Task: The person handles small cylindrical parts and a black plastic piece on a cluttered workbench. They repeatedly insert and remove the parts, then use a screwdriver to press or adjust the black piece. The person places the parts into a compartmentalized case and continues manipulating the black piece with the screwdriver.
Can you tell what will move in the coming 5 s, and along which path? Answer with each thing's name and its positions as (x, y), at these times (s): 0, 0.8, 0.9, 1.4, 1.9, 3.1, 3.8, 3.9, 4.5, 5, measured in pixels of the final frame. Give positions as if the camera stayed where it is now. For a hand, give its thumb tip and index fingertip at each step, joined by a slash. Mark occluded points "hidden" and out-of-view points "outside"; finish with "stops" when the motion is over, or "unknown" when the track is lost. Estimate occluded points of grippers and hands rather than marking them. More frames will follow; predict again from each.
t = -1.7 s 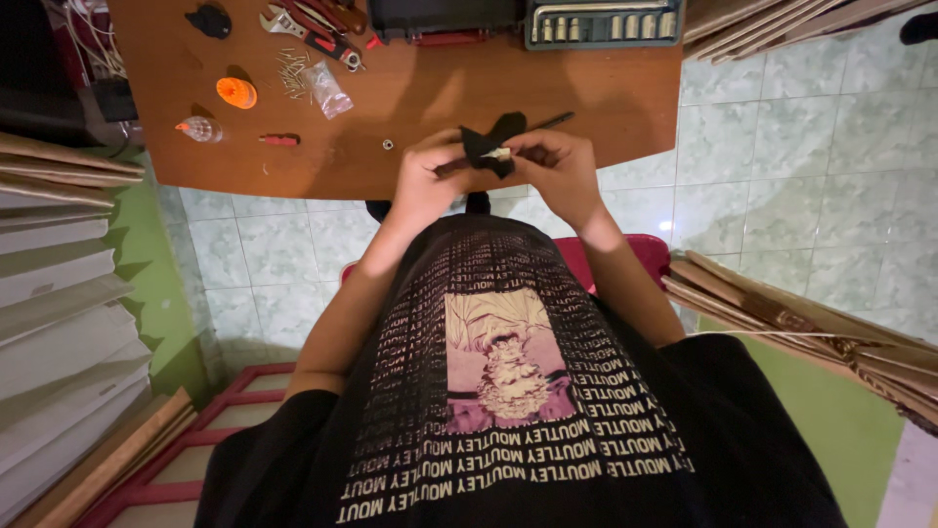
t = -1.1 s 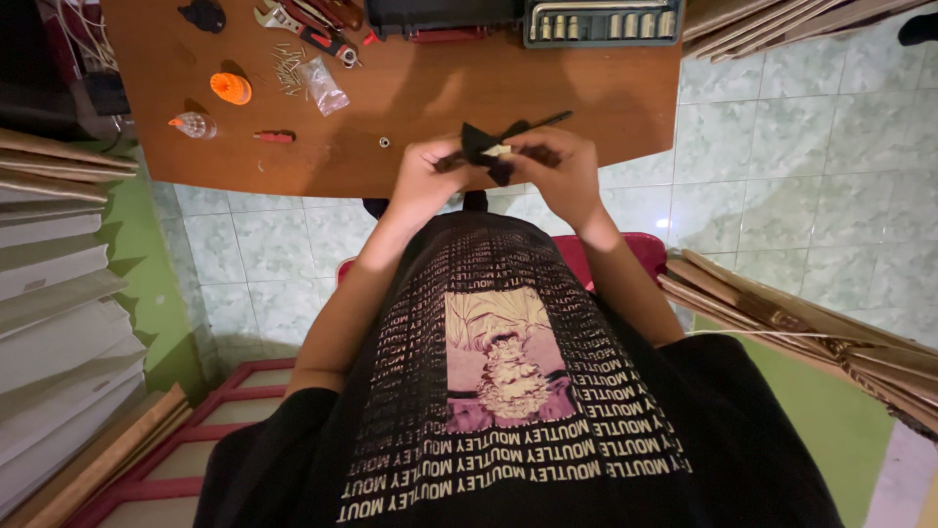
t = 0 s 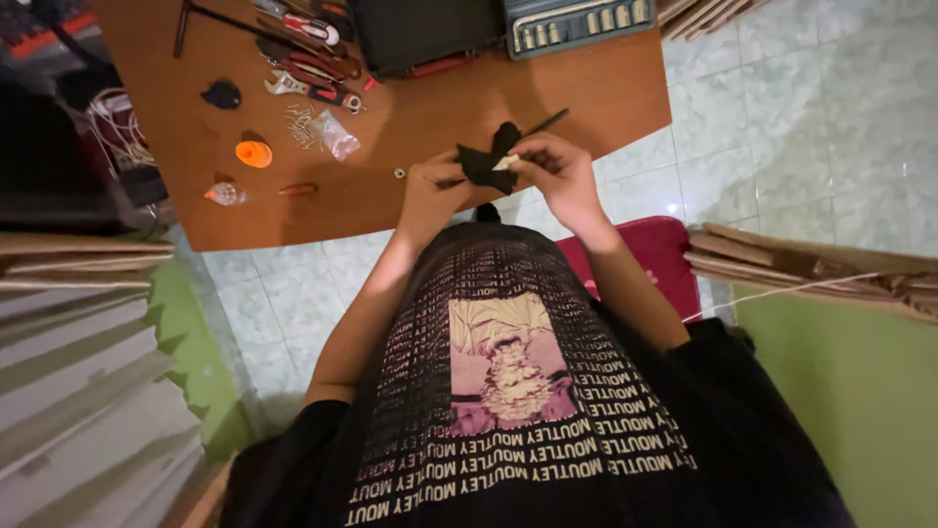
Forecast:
small black cloth: (487, 161) (475, 150) (476, 150) (486, 164) (484, 170) (449, 113) (415, 115) stops
chrome socket: (506, 163) (518, 151) (515, 156) (499, 175) (497, 176) (562, 69) (544, 49) (539, 41) (526, 13) (520, 12)
left hand: (473, 185)/(485, 168) (465, 174)/(465, 161) (467, 175)/(470, 164) (477, 188)/(478, 172) (472, 190)/(479, 171) (447, 119)/(442, 111) (464, 117)/(447, 93) (486, 106)/(470, 73) (534, 88)/(515, 36) (540, 89)/(519, 32)
right hand: (517, 163)/(513, 154) (508, 172)/(506, 147) (502, 177)/(508, 158) (495, 191)/(502, 174) (495, 193)/(497, 178) (548, 102)/(550, 70) (539, 80)/(545, 53) (536, 70)/(542, 45) (531, 44)/(526, 14) (525, 42)/(522, 15)

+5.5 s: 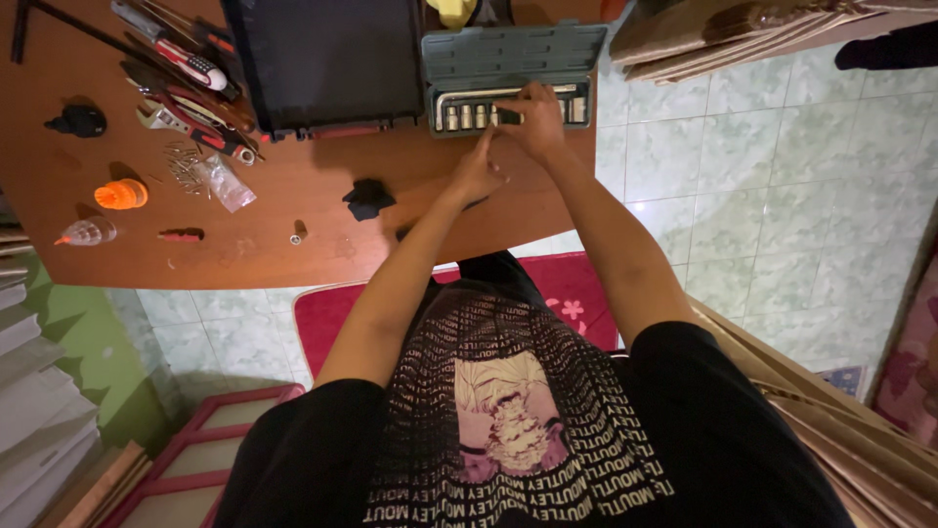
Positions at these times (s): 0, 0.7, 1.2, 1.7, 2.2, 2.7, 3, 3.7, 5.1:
small black cloth: (368, 198) (368, 198) (368, 198) (368, 198) (368, 198) (368, 198) (372, 211) (371, 217) (336, 264)
chrome socket: (494, 117) (496, 118) (495, 149) stops
chrome socket: (295, 238) (295, 238) (295, 238) (295, 238) (295, 238) (295, 238) (295, 238) (297, 251) (272, 305)
left hand: (507, 181)/(490, 120) (506, 181)/(489, 122) (507, 178)/(487, 118) (465, 202)/(456, 168) (363, 255)/(352, 242) (329, 255)/(309, 239) (326, 251)/(310, 235) (319, 246)/(322, 239) (279, 296)/(281, 290)
right hand: (500, 127)/(497, 102) (502, 131)/(497, 104) (502, 131)/(499, 98) (491, 164)/(503, 136) (413, 215)/(409, 193) (393, 240)/(378, 216) (385, 243)/(371, 217) (378, 244)/(374, 211) (362, 249)/(363, 239)

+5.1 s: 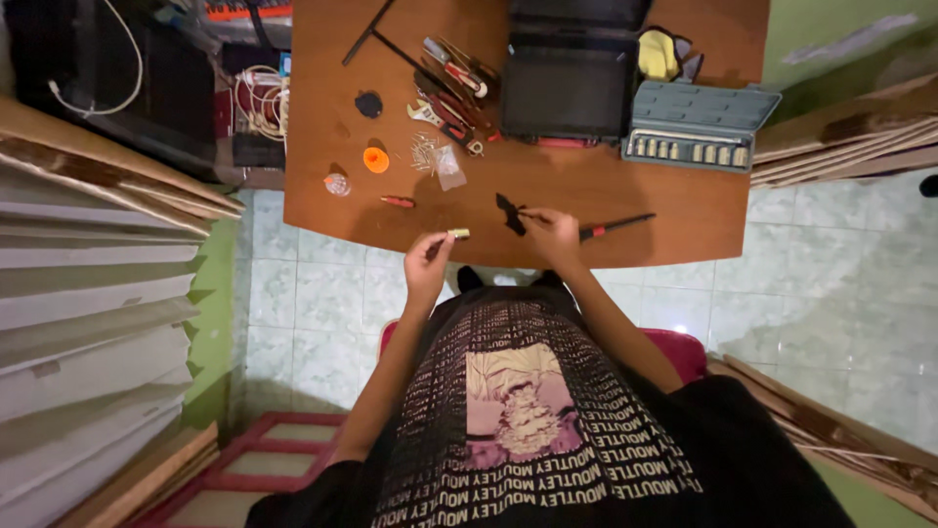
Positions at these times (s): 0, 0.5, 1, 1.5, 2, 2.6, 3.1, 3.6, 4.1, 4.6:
small black cloth: (511, 214) (541, 214) (567, 220) (580, 222) (587, 228) (604, 235) (604, 239) (604, 235) (600, 237) (594, 237)
chrome socket: (459, 233) (469, 230) (522, 230) (562, 223) (570, 220) (599, 223) (589, 224) (597, 226) (587, 223) hidden
left hand: (450, 239)/(450, 236) (458, 235)/(463, 234) (508, 236)/(513, 234) (549, 223)/(555, 224) (561, 221)/(566, 223) (586, 233)/(586, 224) (576, 235)/(577, 230) (583, 236)/(584, 227) (570, 229)/(574, 218) (575, 233)/(577, 224)
right hand: (523, 217)/(524, 210) (563, 208)/(558, 211) (589, 212)/(579, 214) (587, 221)/(581, 209) (591, 232)/(587, 215) (605, 233)/(600, 221) (595, 244)/(595, 221) (600, 230)/(591, 223) (593, 242)/(594, 218) (594, 227)/(588, 223)

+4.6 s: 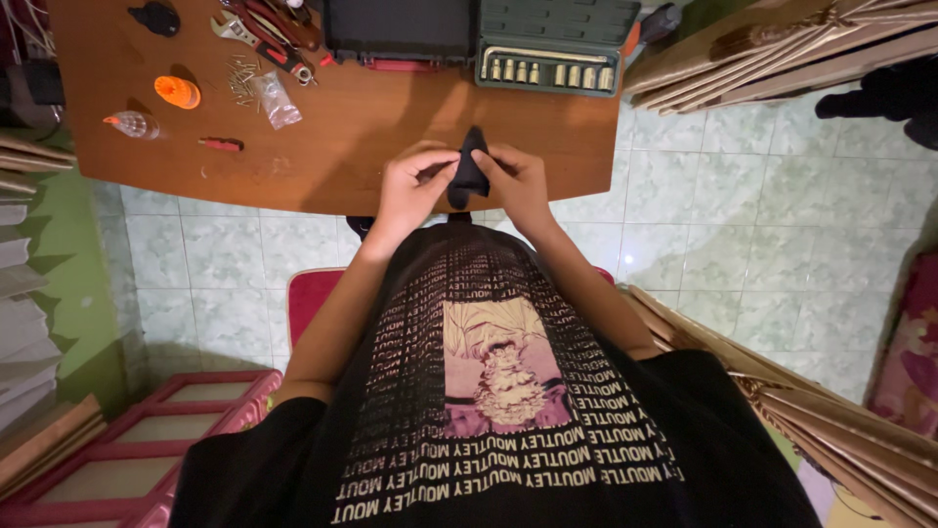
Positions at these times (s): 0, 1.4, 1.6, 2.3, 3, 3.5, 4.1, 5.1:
small black cloth: (469, 169) (476, 165) (491, 155) (476, 177) (474, 176) (466, 172) (467, 180) (450, 155)
chrome socket: hidden (465, 156) (473, 160) (475, 168) (471, 166) (468, 167) (467, 165) (429, 146)
left hand: (455, 166)/(457, 155) (457, 162)/(458, 154) (459, 165)/(461, 157) (463, 167)/(463, 160) (464, 170)/(464, 159) (459, 160)/(455, 154) (458, 169)/(457, 160) (421, 153)/(418, 147)
right hand: (477, 158)/(471, 154) (489, 170)/(486, 156) (513, 154)/(497, 160) (493, 167)/(483, 158) (486, 168)/(480, 158) (470, 181)/(472, 152) (481, 169)/(473, 155) (462, 154)/(460, 147)

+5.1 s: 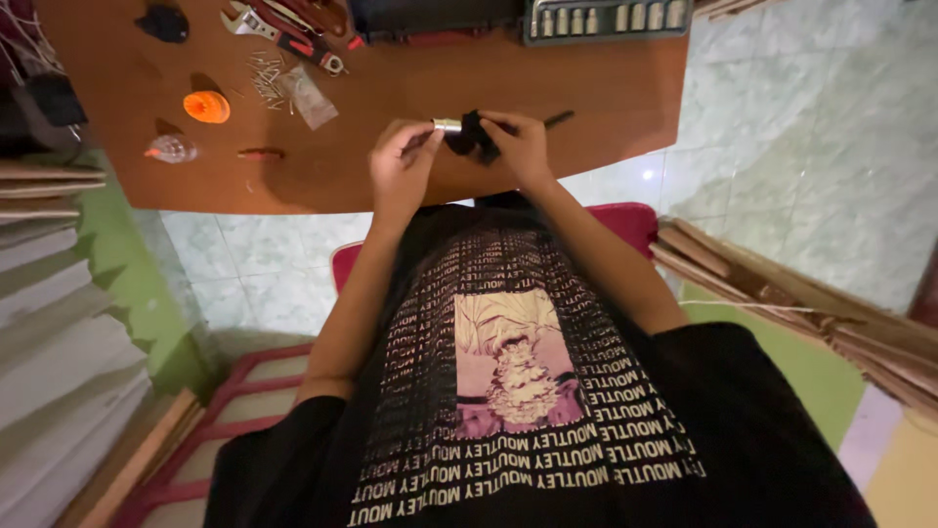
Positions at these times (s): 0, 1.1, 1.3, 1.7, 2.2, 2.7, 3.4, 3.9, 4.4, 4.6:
small black cloth: (472, 136) (423, 99) stops
chrome socket: (447, 126) (467, 147) (465, 143) (492, 138) (549, 102) (575, 6) stops
left hand: (439, 135)/(436, 128) (459, 142)/(454, 136) (458, 139)/(452, 129) (489, 129)/(488, 106) (562, 92)/(554, 66) (571, 76)/(549, 17) (588, 60)/outside (590, 57)/outside (582, 60)/outside (574, 67)/(560, 5)
right hand: (484, 122)/(481, 112) (476, 163)/(466, 129) (476, 166)/(470, 132) (508, 154)/(502, 111) (578, 108)/(574, 76) (594, 5)/outside outside (589, 2)/outside outside outside

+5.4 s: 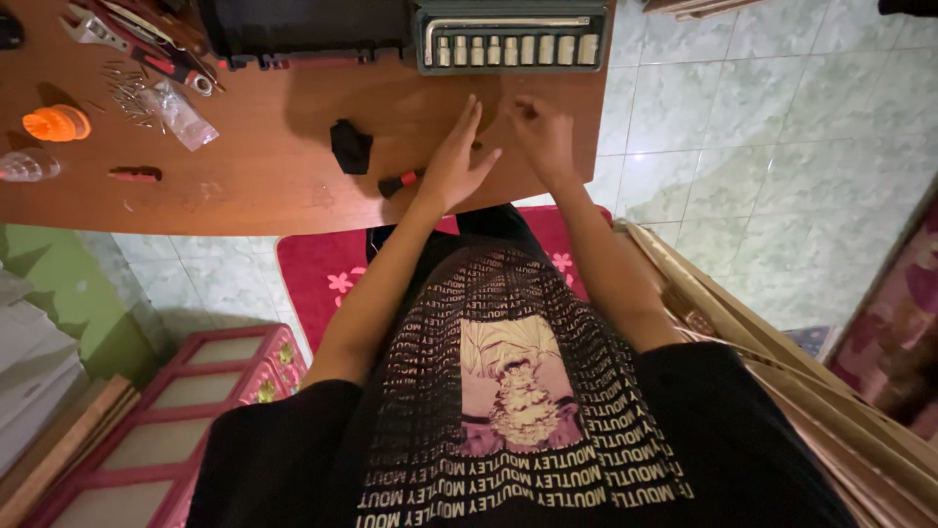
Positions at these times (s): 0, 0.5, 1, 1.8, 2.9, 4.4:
small black cloth: (350, 147) (350, 147) (350, 147) (350, 147) (350, 147) (453, 147)
left hand: (497, 152)/(477, 99) (480, 184)/(460, 136) (482, 196)/(464, 147) (484, 202)/(464, 166) (394, 244)/(381, 213) (364, 221)/(354, 195)
right hand: (512, 109)/(519, 97) (504, 155)/(509, 144) (502, 174)/(507, 163) (527, 179)/(529, 163) (459, 205)/(461, 193) (430, 145)/(450, 114)

